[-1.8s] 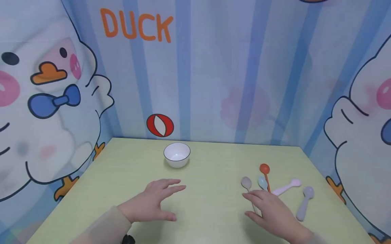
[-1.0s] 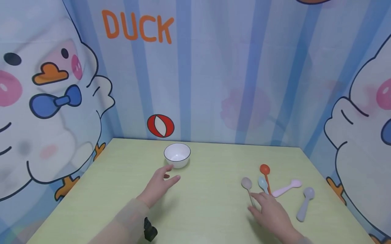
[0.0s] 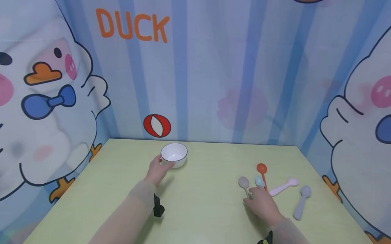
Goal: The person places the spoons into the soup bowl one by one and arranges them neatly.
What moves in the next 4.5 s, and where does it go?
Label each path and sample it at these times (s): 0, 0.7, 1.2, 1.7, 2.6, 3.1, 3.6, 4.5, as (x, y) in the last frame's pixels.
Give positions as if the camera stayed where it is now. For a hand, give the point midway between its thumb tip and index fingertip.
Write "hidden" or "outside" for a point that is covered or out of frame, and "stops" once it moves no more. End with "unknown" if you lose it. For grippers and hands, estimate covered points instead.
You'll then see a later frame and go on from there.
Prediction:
white bowl with dark rim: (175, 155) (175, 155) (178, 156) (184, 162) (193, 179) (197, 190) (198, 193) hidden
long beige spoon: (247, 192) (246, 190) (242, 191) (239, 193) (235, 195) (234, 196) (234, 196) (237, 198)
left hand: (170, 156) (170, 152) (172, 154) (177, 159) (185, 174) (188, 183) (188, 186) unknown
right hand: (242, 191) (244, 195) (241, 194) (237, 191) (233, 193) (233, 194) (233, 194) (242, 201)

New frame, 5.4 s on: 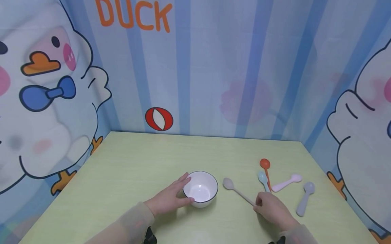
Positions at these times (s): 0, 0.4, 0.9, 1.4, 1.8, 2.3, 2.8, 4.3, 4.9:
long beige spoon: (240, 194) (240, 195) (242, 196) (248, 188) (248, 181) (245, 178) (244, 181) (233, 168) (223, 172)
right hand: (250, 200) (251, 200) (253, 199) (255, 189) (256, 178) (253, 171) (256, 169) (244, 154) (230, 155)

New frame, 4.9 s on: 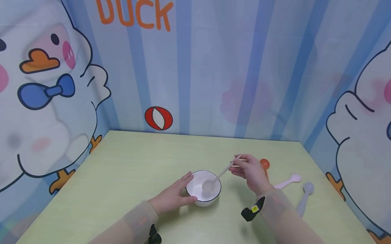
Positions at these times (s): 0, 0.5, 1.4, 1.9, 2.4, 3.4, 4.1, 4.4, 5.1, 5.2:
long beige spoon: (223, 172) (211, 178) (203, 179) stops
right hand: (230, 155) (216, 155) (203, 154) (200, 153) (198, 154) (207, 153) (220, 155) (226, 159) (250, 169) (253, 169)

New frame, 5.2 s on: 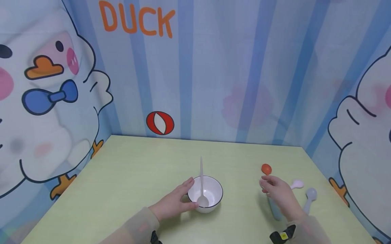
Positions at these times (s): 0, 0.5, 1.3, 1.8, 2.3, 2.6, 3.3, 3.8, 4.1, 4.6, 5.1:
light blue spoon: (272, 205) (272, 205) (269, 198) (269, 198) (267, 198) (265, 197) (257, 198) (249, 197) (245, 197) stops
right hand: (255, 174) (264, 184) (264, 195) (263, 195) (263, 196) (260, 196) (253, 196) (246, 195) (241, 194) (242, 195) (247, 200)

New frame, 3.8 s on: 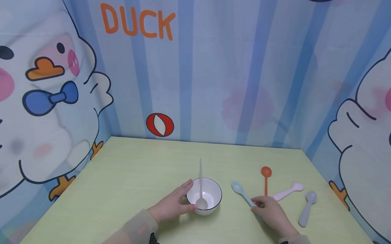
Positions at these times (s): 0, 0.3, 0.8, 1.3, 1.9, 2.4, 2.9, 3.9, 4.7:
light blue spoon: (249, 200) (244, 200) (242, 200) (242, 200) (242, 200) (241, 200) (241, 201) (245, 193) (253, 196)
right hand: (246, 198) (241, 196) (242, 197) (246, 202) (248, 206) (249, 206) (249, 206) (254, 189) (264, 180)

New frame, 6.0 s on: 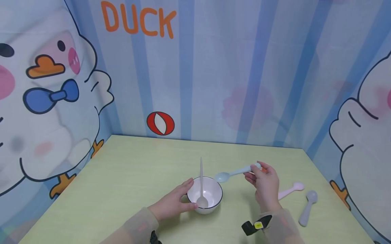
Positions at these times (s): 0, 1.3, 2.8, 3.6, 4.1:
light blue spoon: (238, 171) (214, 181) (205, 186) stops
right hand: (249, 159) (218, 159) (204, 161) (216, 160) (231, 164)

